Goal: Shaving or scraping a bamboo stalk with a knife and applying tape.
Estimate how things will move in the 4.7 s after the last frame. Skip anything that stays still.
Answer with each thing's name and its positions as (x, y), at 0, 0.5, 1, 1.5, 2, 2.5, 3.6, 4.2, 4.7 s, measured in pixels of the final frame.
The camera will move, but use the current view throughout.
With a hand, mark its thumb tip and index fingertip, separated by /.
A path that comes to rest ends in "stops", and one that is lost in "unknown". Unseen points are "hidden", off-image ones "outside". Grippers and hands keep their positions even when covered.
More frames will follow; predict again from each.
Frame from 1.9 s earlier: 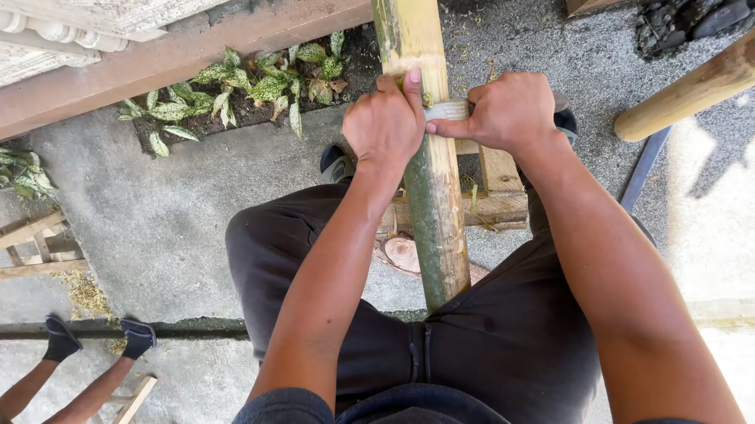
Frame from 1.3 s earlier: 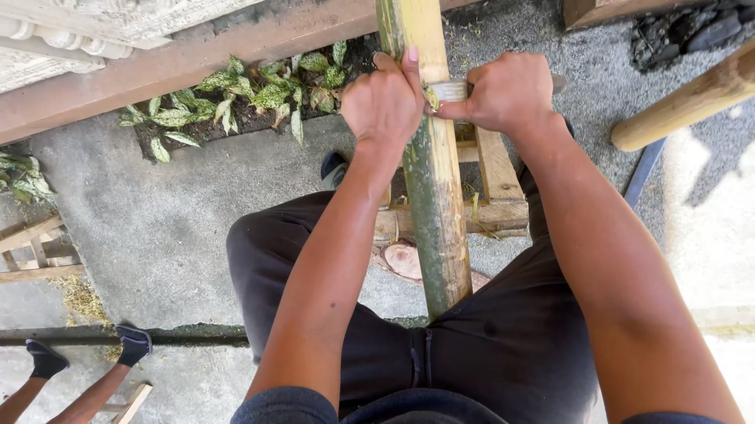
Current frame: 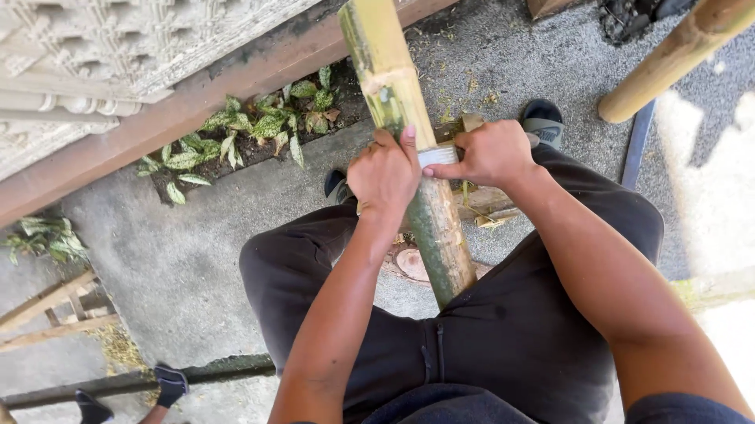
knife with a broad steel blade and dark handle: (448, 154) (443, 142) (445, 131) (446, 132) (447, 136) (443, 128) (447, 113) (447, 120) (451, 120)
left hand: (407, 127)/(386, 147) (398, 116)/(379, 134) (404, 109)/(378, 127) (408, 104)/(385, 131) (408, 107)/(385, 134) (402, 100)/(382, 129) (406, 83)/(361, 79) (405, 91)/(373, 95) (409, 92)/(370, 91)
right hand: (428, 179)/(474, 161) (421, 166)/(468, 151) (425, 156)/(475, 140) (425, 158)/(474, 145) (428, 158)/(474, 145) (426, 150)/(471, 140) (426, 139)/(475, 128) (429, 143)/(478, 133) (432, 144)/(481, 132)

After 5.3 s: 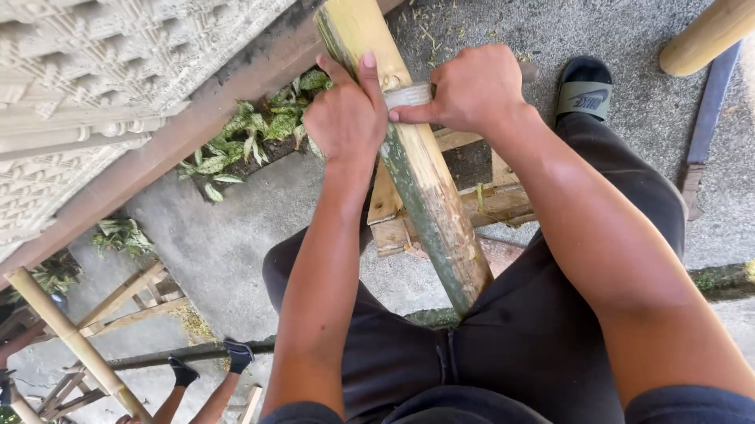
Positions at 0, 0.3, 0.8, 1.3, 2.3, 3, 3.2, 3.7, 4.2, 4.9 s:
knife with a broad steel blade and dark handle: (422, 93) (420, 107) (431, 132) (435, 137) (444, 172) (450, 191) (449, 190) (442, 169) (433, 158) (427, 156)
left hand: (367, 58)/(322, 57) (373, 71)/(321, 60) (387, 103)/(334, 74) (391, 114)/(336, 92) (396, 159)/(352, 135) (406, 179)/(362, 158) (402, 174)/(360, 153) (394, 150)/(358, 133) (381, 135)/(344, 115) (374, 132)/(338, 115)
right hand: (394, 125)/(455, 107) (393, 138)/(453, 118) (410, 161)/(465, 139) (413, 166)/(469, 144) (425, 202)/(486, 172) (432, 222)/(487, 192) (432, 220)/(490, 193) (422, 197)/(480, 172) (413, 186)/(469, 154) (405, 183)/(464, 157)

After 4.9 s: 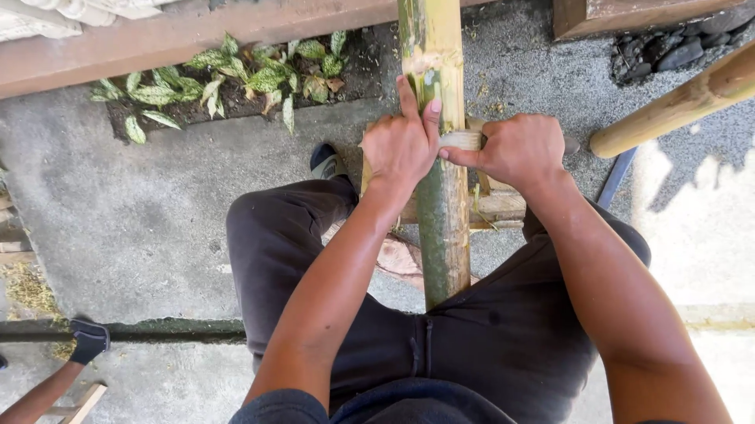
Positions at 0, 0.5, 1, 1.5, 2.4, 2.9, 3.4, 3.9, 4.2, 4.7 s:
knife with a broad steel blade and dark handle: (472, 141) (469, 113) (472, 100) (472, 99) (479, 139) (474, 95) (476, 85) (474, 93) (486, 178) (486, 168)
left hand: (434, 102)/(396, 76) (434, 72)/(395, 50) (435, 61)/(393, 34) (435, 59)/(389, 33) (449, 105)/(407, 70) (437, 50)/(387, 14) (442, 39)/(390, 3) (449, 38)/outside (452, 151)/(413, 111) (455, 141)/(411, 101)
right hand: (442, 161)/(497, 154) (440, 135)/(498, 128) (446, 121)/(499, 116) (443, 123)/(501, 112) (453, 159)/(504, 155) (444, 114)/(502, 109) (450, 108)/(503, 105) (444, 108)/(494, 110) (462, 196)/(514, 185) (461, 188)/(511, 175)

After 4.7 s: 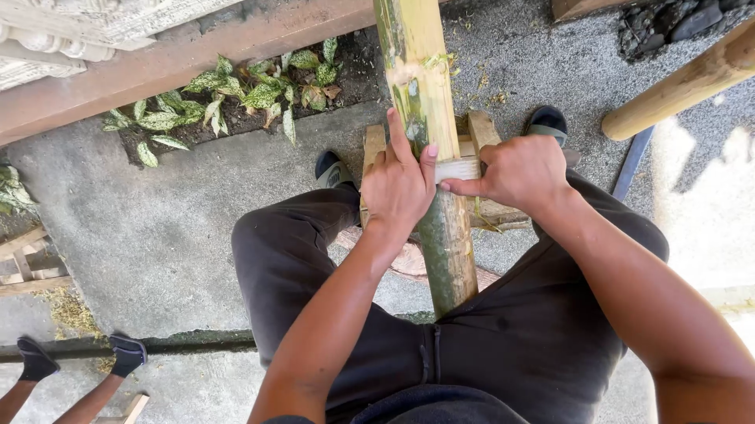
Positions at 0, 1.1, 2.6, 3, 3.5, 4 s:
knife with a broad steel blade and dark handle: (468, 168) (458, 124) (462, 131) (460, 122) stops
left hand: (433, 144)/(384, 108) (415, 98)/(373, 68) (418, 101)/(384, 77) (419, 92)/(380, 66) stops
right hand: (446, 191)/(496, 172) (435, 153)/(492, 137) (436, 158)/(494, 141) (439, 153)/(497, 134) stops

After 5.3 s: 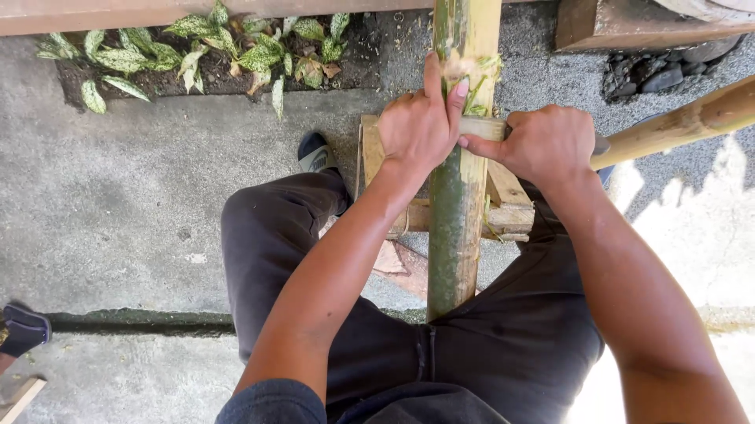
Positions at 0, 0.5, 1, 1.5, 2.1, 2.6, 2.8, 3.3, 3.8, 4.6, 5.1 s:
knife with a broad steel blade and dark handle: (493, 130) (498, 124) (498, 126) (498, 129) (495, 108) (493, 103) (496, 115) (498, 100) (500, 90) (496, 125) (497, 122)
left hand: (460, 86)/(427, 53) (469, 76)/(429, 39) (469, 83)/(427, 44) (464, 91)/(426, 55) (463, 59)/(427, 25) (464, 40)/(421, 2) (461, 67)/(422, 26) (467, 44)/outside (466, 37)/outside (463, 79)/(434, 33) (469, 62)/(442, 9)
right hand: (462, 150)/(520, 144) (467, 143)/(527, 139) (469, 147)/(526, 142) (467, 155)/(526, 147) (466, 129)/(526, 125) (461, 111)/(522, 109) (465, 133)/(522, 125) (464, 122)/(528, 119) (468, 112)/(527, 121) (460, 145)/(519, 151) (461, 133)/(518, 145)

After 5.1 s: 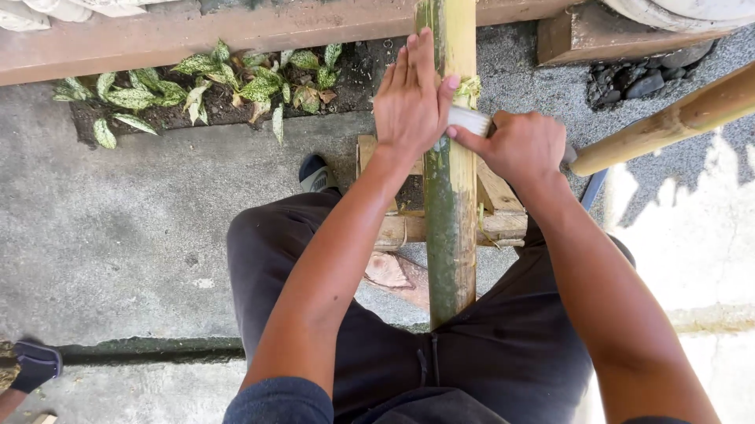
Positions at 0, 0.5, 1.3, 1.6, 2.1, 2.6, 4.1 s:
knife with a broad steel blade and dark handle: (479, 124) (547, 97) (559, 79) (565, 88) (524, 103) (530, 95) (482, 133)
left hand: (448, 71)/(420, 26) (457, 127)/(445, 93) (476, 82)/(462, 86) (496, 145)/(504, 130) (438, 123)/(411, 113) unknown
right hand: (447, 137)/(502, 144) (544, 122)/(528, 159) (548, 92)/(535, 132) (553, 92)/(539, 129) (530, 104)/(516, 122) (524, 106)/(518, 118) (465, 143)/(504, 121)

